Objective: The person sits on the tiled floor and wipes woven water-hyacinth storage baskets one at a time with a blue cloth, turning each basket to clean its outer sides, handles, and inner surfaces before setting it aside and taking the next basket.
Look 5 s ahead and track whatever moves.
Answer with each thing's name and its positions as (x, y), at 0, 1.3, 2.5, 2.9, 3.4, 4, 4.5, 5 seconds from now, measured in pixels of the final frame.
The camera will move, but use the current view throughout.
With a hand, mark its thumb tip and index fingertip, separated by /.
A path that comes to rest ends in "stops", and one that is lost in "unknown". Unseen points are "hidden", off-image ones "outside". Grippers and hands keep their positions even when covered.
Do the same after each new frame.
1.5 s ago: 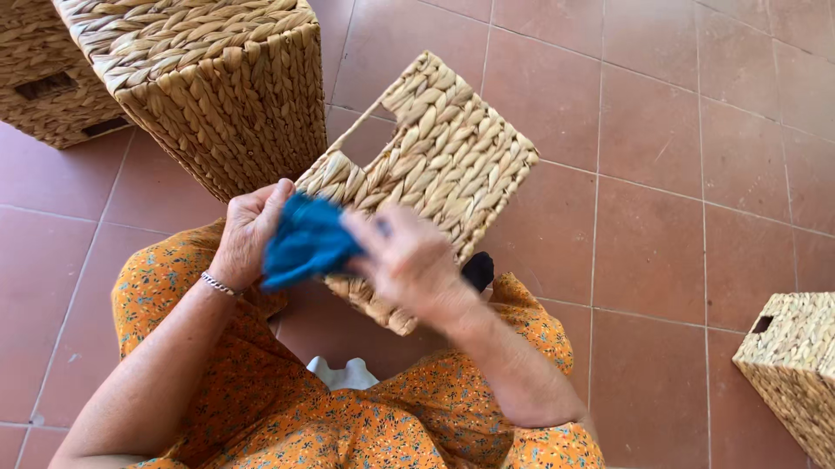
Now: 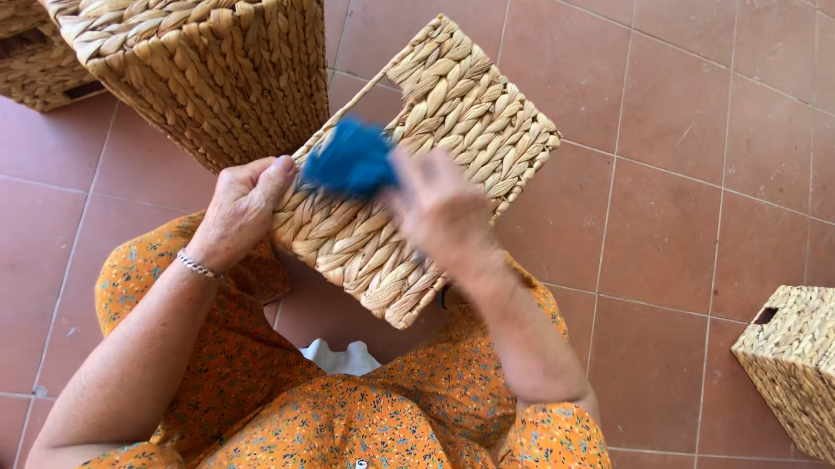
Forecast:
woven water-hyacinth basket: (417, 169) (409, 152) (404, 175) (422, 164) (398, 182) (392, 193) (415, 177) (402, 186)
blue cloth: (352, 162) (350, 179) (537, 74) (348, 190) (496, 71) (482, 111) (328, 275) (468, 138)
left hand: (287, 168)/(299, 189) (318, 106)/(328, 123) (328, 128)/(340, 141) (322, 126)/(345, 150) (318, 136)/(343, 147) (290, 185)/(312, 196) (274, 171)/(295, 187) (274, 169)/(296, 183)
right hand: (389, 201)/(403, 158) (377, 209)/(382, 165) (526, 81)/(554, 65) (378, 215)/(386, 168) (481, 89)/(508, 70) (484, 132)/(508, 111) (367, 307)/(385, 260) (462, 189)/(492, 168)

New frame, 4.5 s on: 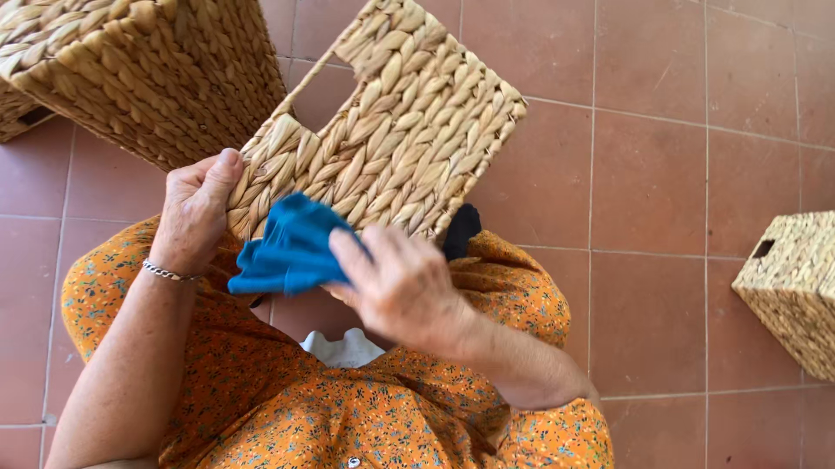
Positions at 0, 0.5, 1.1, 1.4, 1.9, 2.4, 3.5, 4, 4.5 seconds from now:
woven water-hyacinth basket: (378, 143) (367, 155) (374, 167) (379, 140) (370, 167) (290, 216) (389, 159) (375, 149) (388, 160)
blue cloth: (294, 248) (421, 92) (456, 45) (277, 210) (484, 60) (447, 121) (497, 110) (290, 247) (410, 106)
left hand: (230, 154)/(257, 169) (230, 151)/(257, 165) (255, 167)/(280, 179) (235, 148)/(265, 174) (237, 173)/(264, 184) (172, 140)/(197, 130) (294, 188)/(310, 190) (261, 205)/(271, 217) (288, 201)/(296, 215)
right hand: (340, 276)/(349, 225) (425, 147)/(450, 121) (452, 66)/(476, 41) (321, 244)/(321, 203) (490, 75)/(510, 57) (460, 129)/(453, 122) (495, 117)/(507, 107) (337, 254)/(310, 234) (410, 148)/(413, 109)

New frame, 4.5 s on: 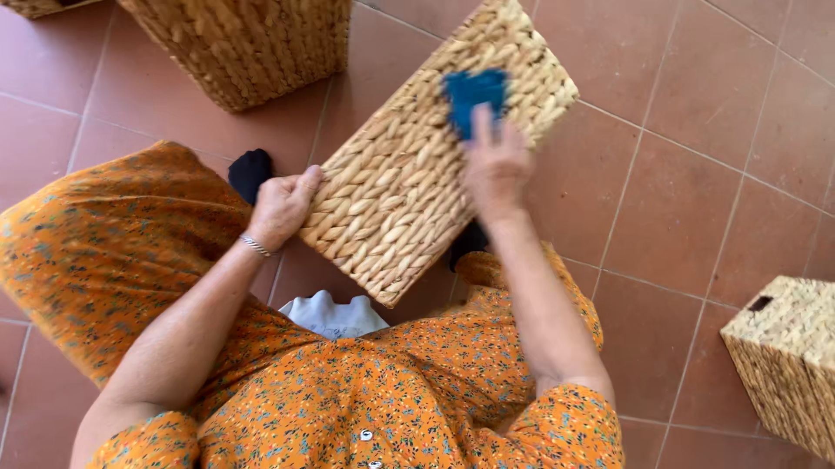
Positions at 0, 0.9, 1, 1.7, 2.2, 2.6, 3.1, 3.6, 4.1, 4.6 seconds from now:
woven water-hyacinth basket: (431, 150) (397, 157) (401, 149) (375, 165) (414, 150) (399, 161) (425, 150) (413, 159) (418, 156) (418, 150)
blue cloth: (475, 102) (338, 198) (294, 261) (449, 107) (315, 239) (541, 71) (323, 220) (487, 62) (405, 176) (335, 247)
left hand: (316, 170)/(320, 184) (259, 180)/(262, 191) (258, 182)/(262, 197) (256, 177)/(261, 190) (277, 176)/(287, 195) (293, 169)/(300, 190) (297, 171)/(309, 188) (301, 169)/(310, 185) (293, 169)/(304, 185) (292, 165)/(298, 182)
right hand: (461, 146)/(479, 106) (358, 235)/(349, 214) (321, 275)/(302, 262) (431, 149)/(461, 112) (354, 244)/(334, 234) (518, 106)/(532, 81) (367, 220)/(344, 211) (475, 103)/(486, 77) (439, 195)/(435, 182) (383, 266)/(366, 250)

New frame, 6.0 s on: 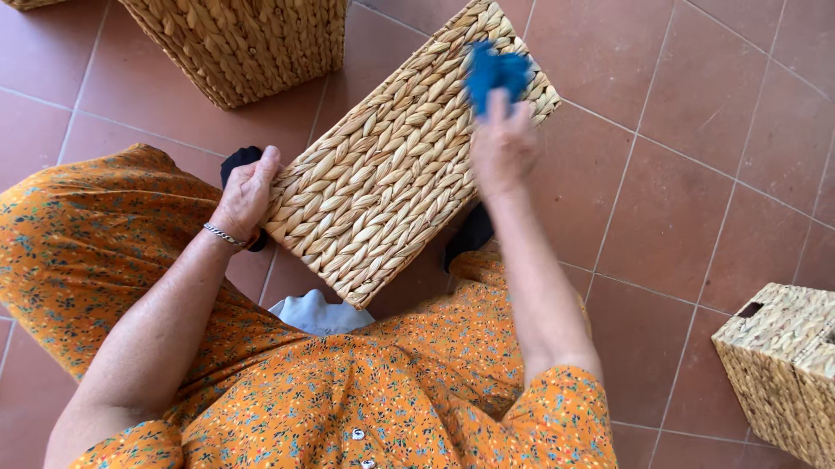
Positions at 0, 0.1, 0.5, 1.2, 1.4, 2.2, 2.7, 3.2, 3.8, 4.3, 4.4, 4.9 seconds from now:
blue cloth: (496, 78) (397, 118) (365, 172) (323, 262) (468, 123) (445, 115) (288, 242) (503, 107) (466, 121) (475, 133) (420, 173) (453, 133)
left hand: (276, 143)/(295, 173) (269, 143)/(292, 173) (281, 154)/(296, 174) (280, 156)/(285, 179) (281, 157)/(287, 178) (282, 151)/(303, 174) (262, 130)/(313, 170) (303, 166)/(318, 179) (299, 167)/(314, 181) (287, 167)/(301, 179) (285, 168)/(298, 180) (287, 163)/(293, 173)
right hand: (470, 121)/(483, 99) (404, 162)/(404, 150) (397, 185)/(402, 174) (365, 267)/(344, 256) (478, 157)/(483, 139) (458, 146)/(461, 122) (332, 261)/(308, 243) (487, 148)/(501, 124) (484, 152)/(485, 130) (475, 173)/(482, 149) (433, 213)/(429, 195) (472, 159)/(473, 137)

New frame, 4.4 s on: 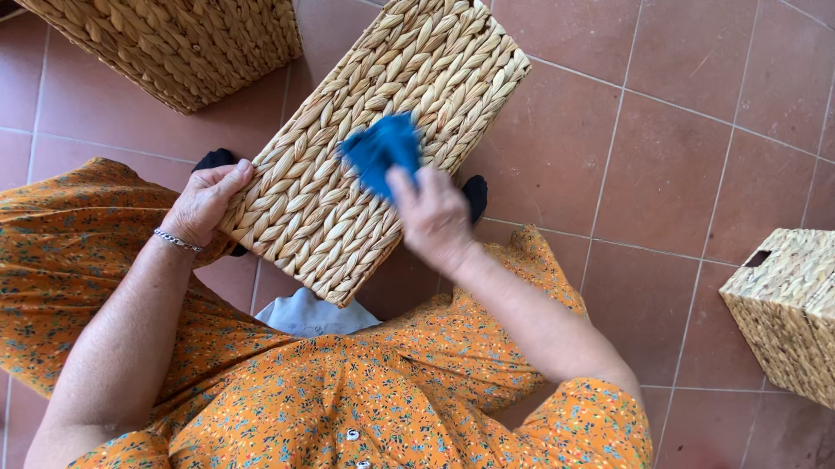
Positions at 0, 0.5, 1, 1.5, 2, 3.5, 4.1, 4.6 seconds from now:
woven water-hyacinth basket: (372, 146) (372, 147) (361, 136) (345, 155) (359, 154) (327, 150) (315, 139) (320, 128)
blue cloth: (384, 154) (416, 107) (459, 75) (341, 231) (462, 201) (455, 110) (432, 116) (260, 200)
left hand: (247, 165)/(264, 176) (247, 160)/(257, 170) (241, 130)/(248, 149) (223, 132)/(230, 152) (173, 176)/(210, 158) (124, 83)/(186, 95) (240, 195)/(160, 153) (224, 195)/(171, 158)
right hand: (404, 195)/(396, 175) (440, 133)/(436, 109) (449, 100)/(464, 63) (351, 262)/(344, 231) (467, 205)/(480, 178) (447, 129)/(462, 108) (435, 148)/(441, 132) (304, 217)/(285, 194)

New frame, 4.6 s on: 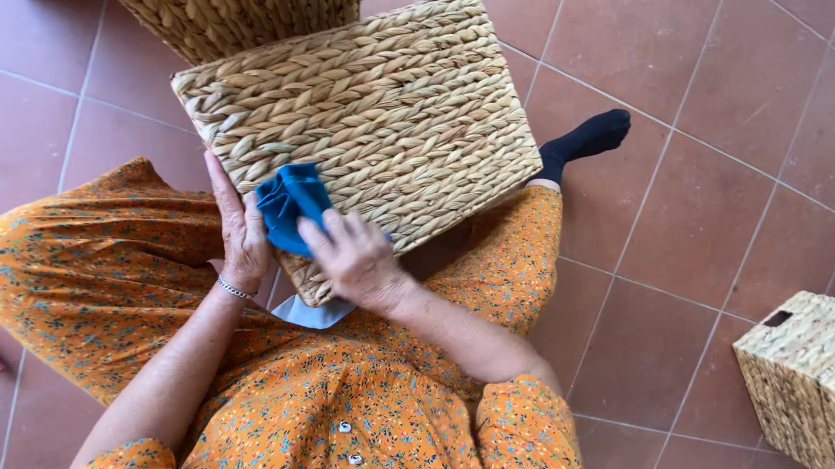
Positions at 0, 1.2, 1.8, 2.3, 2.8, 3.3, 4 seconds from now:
woven water-hyacinth basket: (363, 137) (358, 142) (361, 144) (356, 143) (352, 148) (352, 144) (353, 159)
blue cloth: (295, 208) (497, 47) (308, 50) (428, 136) (513, 149) (300, 264) (404, 183)
left hand: (256, 194)/(209, 151) (296, 218)/(219, 154) (291, 218)/(216, 158) (282, 210)/(216, 160) (272, 205)/(214, 157) (268, 204)/(208, 159) (262, 193)/(209, 155)
right hand: (336, 231)/(321, 206) (479, 58)/(501, 29) (351, 85)/(339, 46) (408, 179)/(428, 155) (503, 171)/(528, 151) (339, 291)/(331, 264) (401, 229)/(413, 203)

